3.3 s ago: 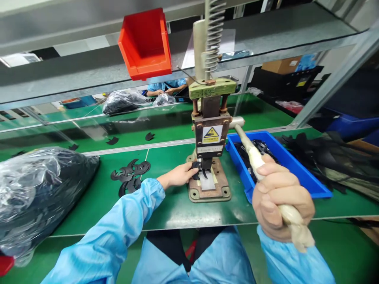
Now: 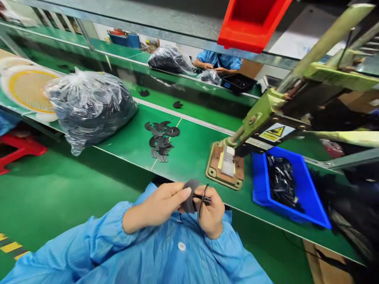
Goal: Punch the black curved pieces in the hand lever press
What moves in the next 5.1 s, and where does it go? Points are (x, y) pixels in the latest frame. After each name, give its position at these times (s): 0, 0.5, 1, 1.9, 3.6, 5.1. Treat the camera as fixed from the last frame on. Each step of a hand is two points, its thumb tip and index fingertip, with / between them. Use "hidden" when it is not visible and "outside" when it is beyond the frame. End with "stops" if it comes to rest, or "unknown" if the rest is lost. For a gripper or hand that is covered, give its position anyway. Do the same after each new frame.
black curved piece: (191, 195) (187, 187) (186, 185) (204, 186) (215, 109) (215, 109)
left hand: (189, 188)/(187, 202) (193, 185)/(187, 194) (186, 182)/(181, 181) (202, 179)/(195, 183) (205, 163)/(205, 162) (217, 159)/(219, 159)
right hand: (194, 194)/(193, 192) (196, 193)/(194, 188) (192, 193)/(190, 191) (206, 193)/(205, 185) (285, 190)/(282, 177) (374, 176)/outside

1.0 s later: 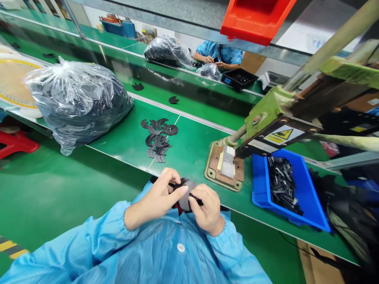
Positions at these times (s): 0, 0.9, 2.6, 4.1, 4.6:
tape-wrapped press lever: (352, 142) (352, 142) (352, 142) (352, 142) (361, 192)
black curved piece: (185, 193) (208, 193) (218, 108) stops
left hand: (185, 186)/(179, 185) (202, 183)/(194, 187) (205, 165)/(205, 163) (218, 160)/(220, 161) (223, 162)/(227, 164)
right hand: (191, 198)/(189, 196) (206, 197)/(205, 190) (290, 196)/(286, 182) outside outside/(369, 225)

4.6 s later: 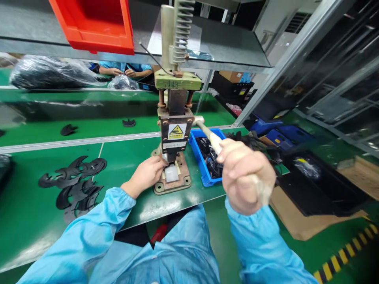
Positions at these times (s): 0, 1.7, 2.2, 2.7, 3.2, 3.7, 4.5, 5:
tape-wrapped press lever: (224, 151) (213, 160) (213, 159) (213, 158) (213, 155) (213, 155) (213, 157) (213, 158)
black curved piece: (97, 165) (162, 163) (164, 165) hidden hidden hidden hidden hidden
black curved piece: hidden (106, 164) (106, 164) (106, 164) (106, 162) (108, 165) (127, 157) (152, 160)
left hand: (163, 166)/(168, 166) (168, 160)/(160, 163) (169, 161)/(165, 162) (160, 178)/(162, 176) (101, 167)/(109, 157) (102, 168)/(112, 159) (122, 158)/(124, 158) (154, 162)/(150, 162)
right hand: (243, 174)/(232, 176) (217, 190)/(213, 193) unknown

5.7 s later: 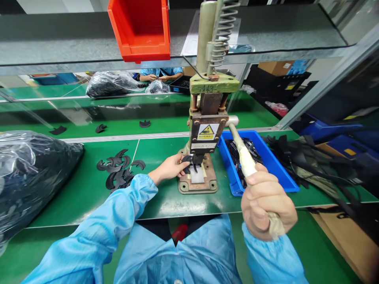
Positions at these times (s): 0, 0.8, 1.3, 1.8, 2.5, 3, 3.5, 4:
tape-wrapped press lever: (249, 166) (249, 165) (311, 108) stops
black curved piece: (187, 163) (185, 162) (150, 184) (131, 212) (135, 216) (131, 226) (157, 156) (145, 125)
thin black plastic clip: (195, 167) (195, 167) (184, 176) (187, 201) (187, 202) (187, 206) (170, 156) hidden
left hand: (191, 163)/(186, 164) (193, 163)/(189, 166) (180, 173)/(178, 179) (184, 194)/(181, 197) (181, 195)/(174, 196) (184, 198)/(173, 202) (169, 147)/(166, 155) (177, 152)/(175, 153)
right hand: (252, 203)/(253, 208) (263, 203)/(259, 207) (220, 167)/(225, 158) (182, 198)/(186, 196) (184, 200)/(181, 199) (187, 208)/(182, 203) (208, 205)/(203, 199) (253, 173)/(251, 167)

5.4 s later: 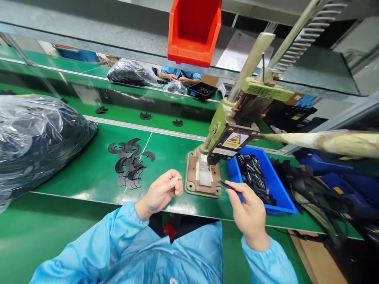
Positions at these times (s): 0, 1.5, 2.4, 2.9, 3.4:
tape-wrapped press lever: (326, 141) (326, 141) (326, 141) (357, 168) (270, 181)
thin black plastic clip: (228, 186) (193, 196) (195, 166) (203, 169) (202, 168)
left hand: (179, 178)/(179, 180) (189, 198)/(191, 193) (195, 165)/(191, 164) (203, 170)/(204, 171) (199, 170)/(202, 168)
right hand: (228, 191)/(225, 184) (198, 200)/(194, 193) outside outside/(378, 168) (273, 225)/(269, 230)

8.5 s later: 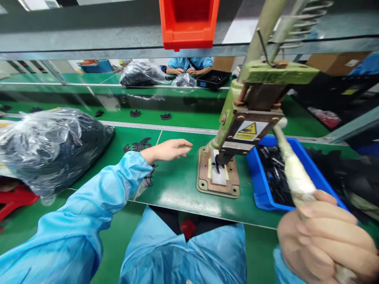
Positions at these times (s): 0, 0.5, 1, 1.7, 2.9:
black curved piece: hidden (146, 143) (151, 148) hidden (209, 160)
left hand: (189, 152)/(191, 148) (142, 149)/(146, 143) (155, 152)/(152, 146) (197, 158)/(185, 159) (215, 163)/(208, 162)

